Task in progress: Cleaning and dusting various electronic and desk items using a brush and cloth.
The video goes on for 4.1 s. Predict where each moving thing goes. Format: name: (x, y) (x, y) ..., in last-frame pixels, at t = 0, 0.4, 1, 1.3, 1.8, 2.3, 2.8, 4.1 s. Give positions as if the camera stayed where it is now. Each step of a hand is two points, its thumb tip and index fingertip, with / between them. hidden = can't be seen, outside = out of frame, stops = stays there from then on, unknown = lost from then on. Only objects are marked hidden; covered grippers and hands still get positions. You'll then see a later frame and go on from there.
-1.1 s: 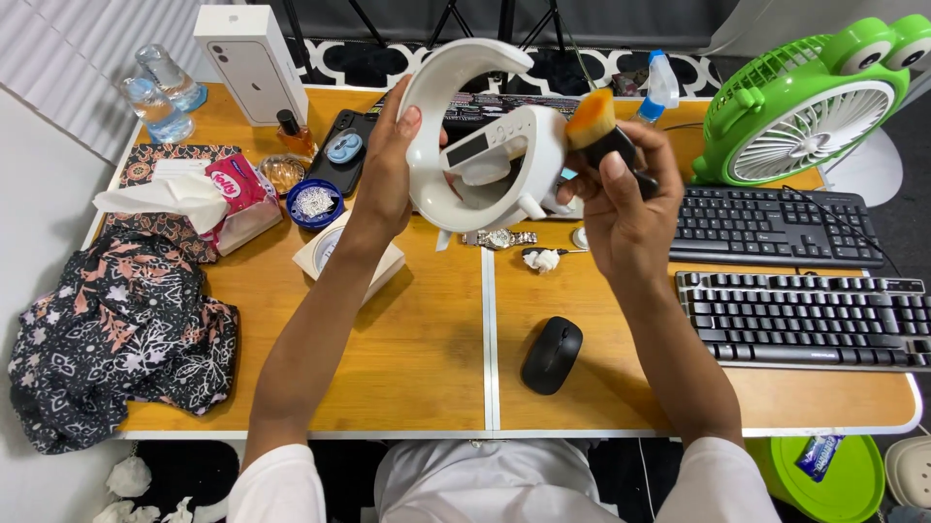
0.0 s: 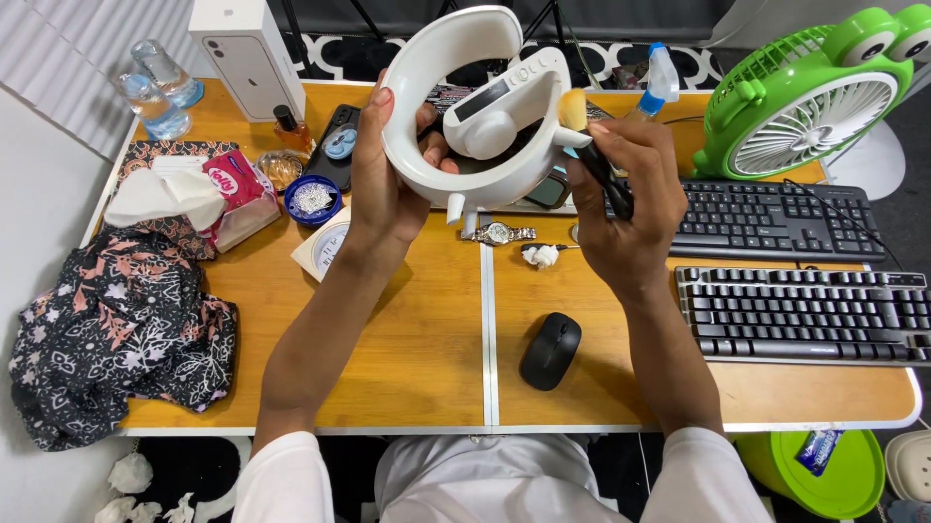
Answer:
white G-shaped lamp speaker: (477, 113) (459, 99) (474, 111) (449, 106) (461, 155) (508, 159) (470, 187) (488, 241)
black-handled brush with orange bristles: (596, 157) (569, 175) (592, 159) (523, 197) (487, 228) (531, 242) (519, 248) (570, 234)
left hand: (386, 94)/(414, 59) (369, 116)/(369, 76) (389, 124)/(393, 93) (368, 133)/(364, 97) (452, 180)/(411, 117) (449, 199)/(494, 125) (365, 166)/(427, 124) (463, 258)/(457, 181)
right hand: (562, 164)/(590, 134) (544, 179)/(572, 154) (573, 157)/(602, 134) (504, 207)/(522, 181) (482, 234)/(486, 217) (506, 255)/(506, 218) (504, 265)/(501, 230) (539, 258)/(527, 221)

